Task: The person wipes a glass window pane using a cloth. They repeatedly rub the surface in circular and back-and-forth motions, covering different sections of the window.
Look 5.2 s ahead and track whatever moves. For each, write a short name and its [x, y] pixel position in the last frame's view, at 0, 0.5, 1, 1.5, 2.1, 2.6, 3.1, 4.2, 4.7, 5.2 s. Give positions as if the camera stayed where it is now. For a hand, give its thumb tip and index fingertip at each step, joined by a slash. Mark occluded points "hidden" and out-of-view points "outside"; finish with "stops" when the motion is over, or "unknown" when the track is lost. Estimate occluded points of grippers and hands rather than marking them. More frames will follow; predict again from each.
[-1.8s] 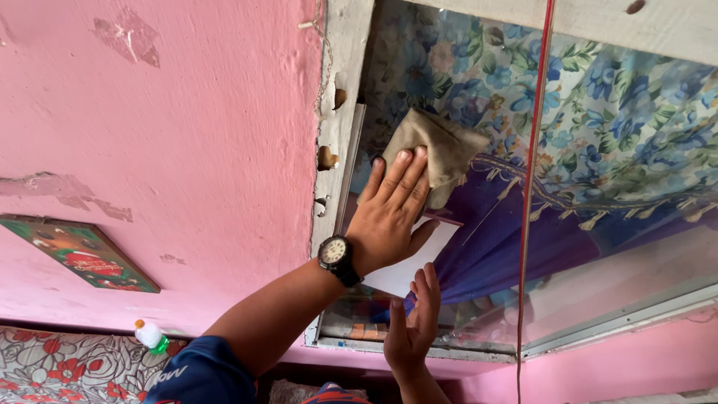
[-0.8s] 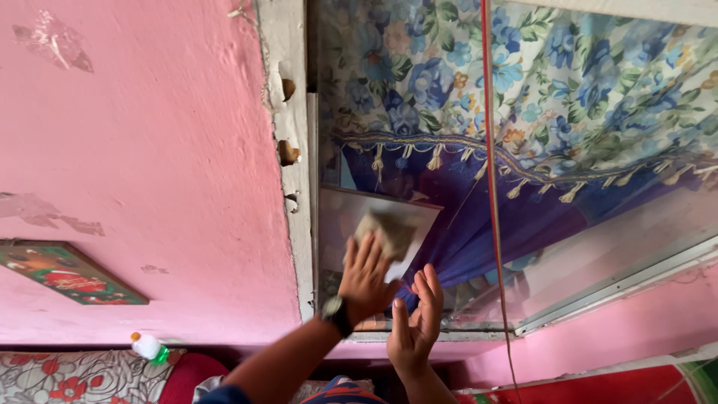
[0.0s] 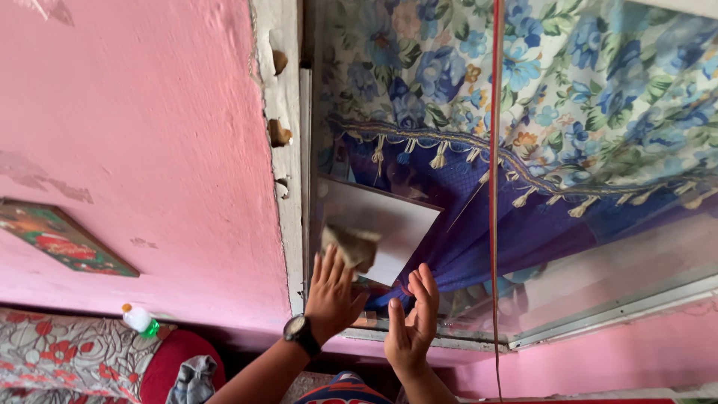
beige folded cloth: [349, 247] [345, 187] [348, 237] [375, 149] [351, 199] [376, 238] [371, 123] [387, 254] [406, 159] [414, 187]
left hand: [370, 288]/[354, 250] [382, 241]/[352, 191] [372, 276]/[354, 240] [396, 218]/[372, 169] [384, 247]/[358, 203] [391, 277]/[380, 239] [407, 193]/[379, 141] [397, 290]/[389, 253] [419, 214]/[407, 166] [403, 234]/[420, 205]
right hand: [396, 299]/[413, 275] [381, 299]/[395, 274] [384, 299]/[398, 275] [386, 301]/[401, 276] [398, 304]/[411, 280] [401, 305]/[416, 283] [401, 304]/[415, 280] [407, 311]/[422, 289] [584, 314]/[609, 306] [403, 221]/[415, 188]

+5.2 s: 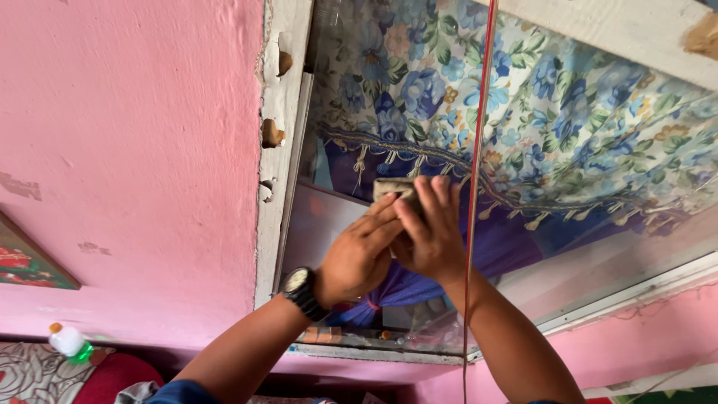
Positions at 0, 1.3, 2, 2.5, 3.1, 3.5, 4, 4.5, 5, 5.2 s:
beige folded cloth: [399, 199] [503, 184] [564, 202] [540, 202] [669, 206] [677, 197] outside outside outside [653, 264]
left hand: [388, 244]/[406, 215] [360, 271]/[354, 231] [363, 275]/[357, 239] [364, 274]/[360, 239] [372, 278]/[367, 244] [378, 279]/[376, 244] [379, 282]/[378, 248] [382, 285]/[382, 252] stops
right hand: [387, 232]/[401, 200] [481, 193]/[505, 162] [534, 203]/[571, 176] [504, 215]/[525, 188] [649, 197]/[704, 173] [646, 197]/[701, 171] outside outside outside [650, 248]/[686, 244]

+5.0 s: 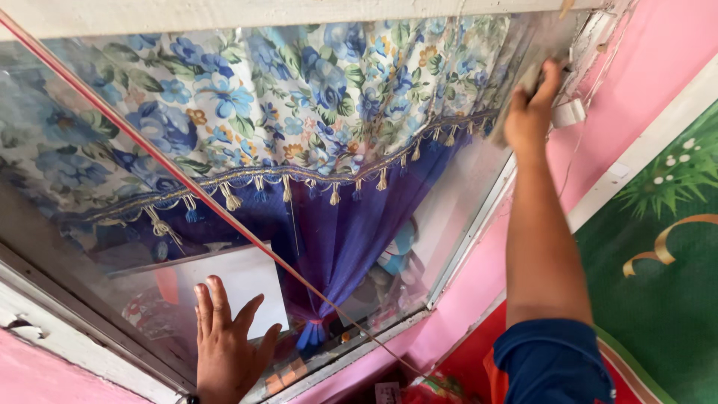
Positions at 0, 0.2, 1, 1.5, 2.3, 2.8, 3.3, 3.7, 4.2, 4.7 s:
beige folded cloth: [525, 95] [480, 146] [452, 173] [440, 192] [380, 209] [396, 166] [263, 267] [255, 263] [241, 278] [130, 259]
left hand: [276, 328]/[260, 293] [278, 327]/[261, 292] [273, 341]/[257, 306] [274, 350]/[257, 314] [277, 357]/[260, 324] [274, 364]/[259, 331] [304, 338]/[276, 303] [280, 295]/[242, 263] [297, 312]/[266, 273] [222, 286]/[164, 256]
right hand: [520, 88]/[547, 61] [470, 135]/[491, 116] [441, 170]/[457, 155] [423, 187]/[435, 177] [367, 213]/[381, 190] [373, 173]/[401, 147] [270, 289]/[254, 273] [285, 265]/[263, 256] [282, 279]/[259, 256] [362, 350]/[351, 330]

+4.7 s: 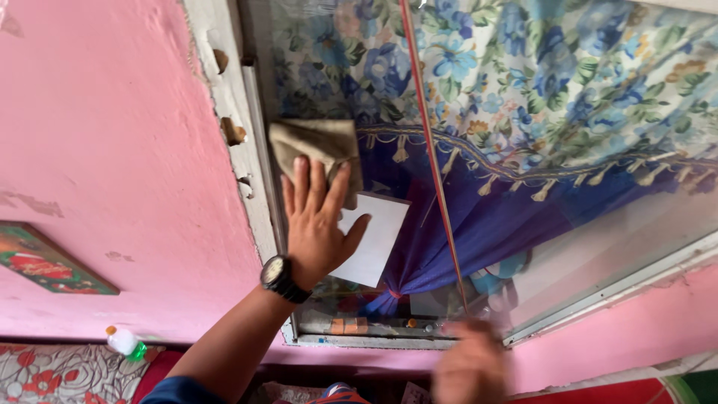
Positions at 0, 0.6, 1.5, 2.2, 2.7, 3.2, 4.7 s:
beige folded cloth: [317, 157] [320, 210] [324, 173] [326, 217] [401, 212] [366, 241] [389, 196]
left hand: [364, 215]/[341, 168] [359, 261]/[339, 216] [365, 231]/[344, 184] [366, 266]/[348, 226] [409, 268]/[406, 225] [379, 282]/[376, 245] [397, 251]/[398, 213]
right hand: [454, 340]/[452, 317] [396, 295]/[403, 272] [391, 299]/[391, 282] [391, 301]/[390, 284] [405, 301]/[405, 287] [400, 298]/[403, 282] [386, 229]/[407, 204]

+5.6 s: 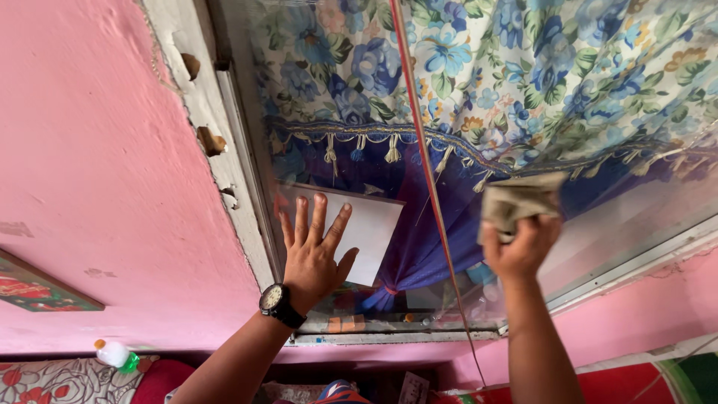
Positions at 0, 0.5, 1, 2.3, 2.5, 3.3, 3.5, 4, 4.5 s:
beige folded cloth: [519, 205] [448, 222] [474, 222] [552, 245] [426, 253] [466, 232] [587, 241] [340, 255] [312, 233]
left hand: [355, 248]/[348, 208] [356, 254]/[350, 212] [358, 260]/[353, 218] [357, 277]/[357, 236] [359, 280]/[357, 239] [347, 301]/[342, 256] [336, 299]/[325, 258] [360, 295]/[356, 264] [334, 298]/[323, 269]
right hand: [496, 221]/[533, 206] [441, 237]/[459, 231] [458, 238]/[479, 231] [529, 250]/[557, 242] [442, 260]/[444, 253] [466, 242]/[462, 240] [561, 235]/[590, 238] [369, 263]/[351, 255] [343, 246]/[333, 232]

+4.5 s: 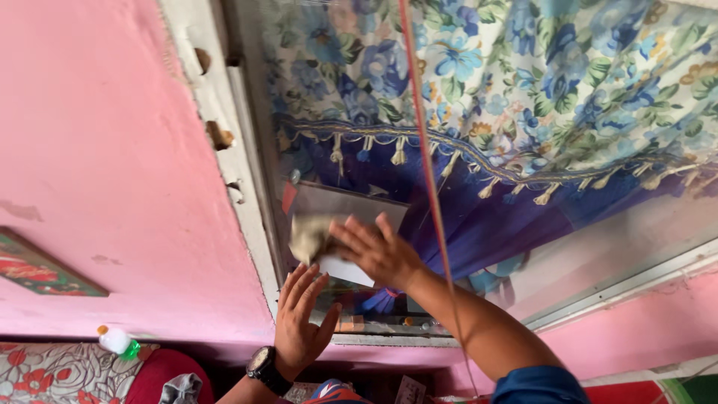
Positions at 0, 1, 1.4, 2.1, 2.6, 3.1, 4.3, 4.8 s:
beige folded cloth: [316, 238] [398, 169] [394, 200] [357, 152] [322, 214] [316, 252] [324, 191] [325, 252]
left hand: [336, 305]/[326, 276] [387, 224]/[384, 191] [368, 239]/[376, 221] [354, 218]/[341, 188] [347, 257]/[324, 229] [337, 283]/[315, 253] [348, 241]/[321, 205] [350, 286]/[329, 246]
right hand: [347, 252]/[337, 237] [522, 232]/[530, 209] [389, 324]/[393, 308] [382, 293]/[384, 280] [381, 296]/[384, 284] [375, 304]/[376, 291] [380, 304]/[382, 291] [381, 303]/[384, 293]

